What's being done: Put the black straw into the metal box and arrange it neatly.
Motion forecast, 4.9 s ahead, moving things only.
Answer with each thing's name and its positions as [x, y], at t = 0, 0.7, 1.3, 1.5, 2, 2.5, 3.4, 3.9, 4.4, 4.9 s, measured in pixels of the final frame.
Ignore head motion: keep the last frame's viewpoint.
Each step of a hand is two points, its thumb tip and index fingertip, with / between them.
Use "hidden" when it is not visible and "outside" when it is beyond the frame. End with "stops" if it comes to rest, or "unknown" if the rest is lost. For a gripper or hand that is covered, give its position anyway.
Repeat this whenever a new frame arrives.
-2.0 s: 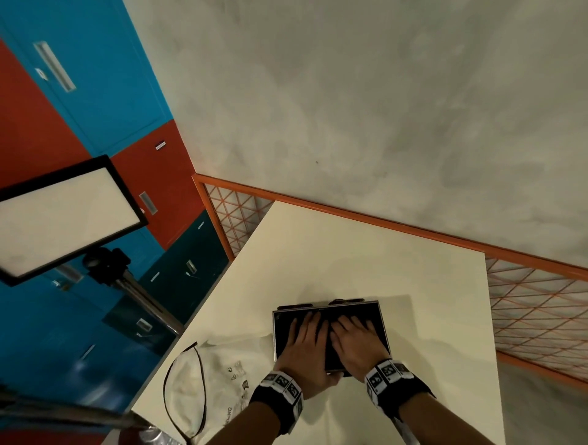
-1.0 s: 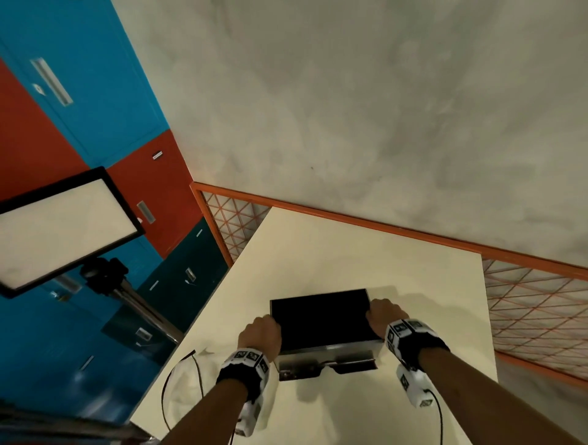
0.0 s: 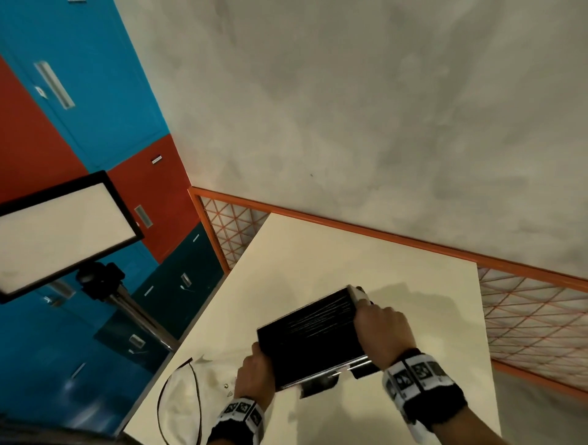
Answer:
metal box: [314, 341] [326, 353] [331, 355] [330, 357] [330, 358] [329, 358] [328, 356] [326, 350] stops
bunch of black straws: [312, 337] [325, 348] [331, 350] [330, 350] [330, 351] [330, 350] [329, 350] [325, 338] [328, 333] [327, 327]
left hand: [265, 359]/[267, 353] [279, 344]/[275, 342] [280, 346]/[275, 346] [281, 346]/[276, 348] [282, 347]/[276, 349] [281, 348]/[274, 347] [281, 347]/[275, 350] [287, 333]/[280, 322] [327, 349]/[334, 338] [331, 338]/[337, 334]
right hand: [371, 316]/[365, 306] [362, 333]/[367, 329] [317, 394]/[314, 375] [317, 389]/[314, 366] [320, 405]/[316, 391] [326, 396]/[321, 391] [329, 391]/[318, 386] [344, 354]/[336, 369] [355, 350]/[351, 364] [349, 347]/[344, 361]

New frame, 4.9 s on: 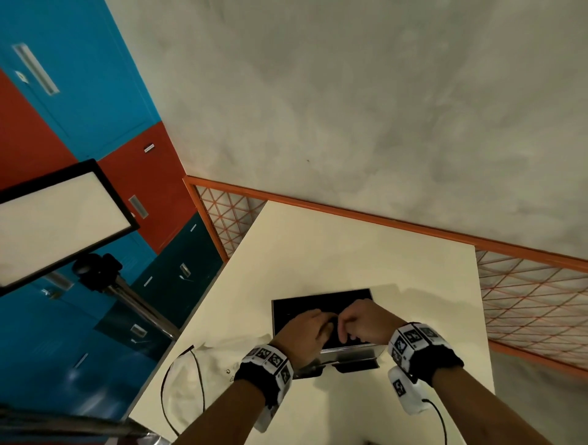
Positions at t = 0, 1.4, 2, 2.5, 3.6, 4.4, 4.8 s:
bunch of black straws: [326, 311] [324, 325] [329, 334] [330, 330] [330, 334] [330, 338] [328, 331]
left hand: [330, 323]/[337, 318] [331, 368]/[324, 333] [336, 374]/[321, 330] [336, 371]/[328, 336] [326, 376]/[322, 361] [330, 385]/[321, 359] [324, 369]/[315, 356]
right hand: [348, 330]/[344, 344] [324, 325]/[322, 319] [341, 321]/[355, 312] [346, 322]/[346, 315] [335, 379]/[323, 365] [334, 390]/[334, 378] [334, 376]/[336, 373]

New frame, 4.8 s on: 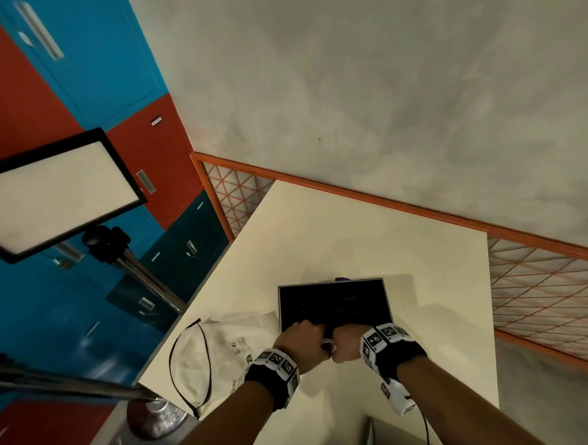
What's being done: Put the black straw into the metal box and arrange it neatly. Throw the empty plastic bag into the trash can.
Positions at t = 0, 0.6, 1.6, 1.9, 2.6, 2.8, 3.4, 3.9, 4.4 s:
metal box: [334, 315] [334, 315] [336, 300] [323, 291] [339, 307] [334, 306] stops
bunch of black straws: [334, 310] [329, 297] [334, 291] [321, 288] [340, 296] [333, 294] stops
clear plastic zip bag: [221, 358] [221, 358] [221, 358] [221, 358] [221, 358] [221, 358] [221, 358] [221, 358] [194, 365]
left hand: [329, 346]/[320, 334] [333, 338]/[325, 290] [280, 303]/[280, 301] [272, 311]/[273, 310] [303, 297]/[305, 278] [319, 307]/[323, 296] [287, 303]/[280, 290] [281, 311]/[277, 290] [268, 341]/[274, 343]
right hand: [339, 353]/[340, 351] [333, 306]/[328, 288] [390, 292]/[393, 294] [379, 277]/[380, 277] [379, 288]/[384, 283] [342, 303]/[344, 302] [381, 298]/[383, 292] [383, 298]/[383, 288] [378, 298]/[379, 298]

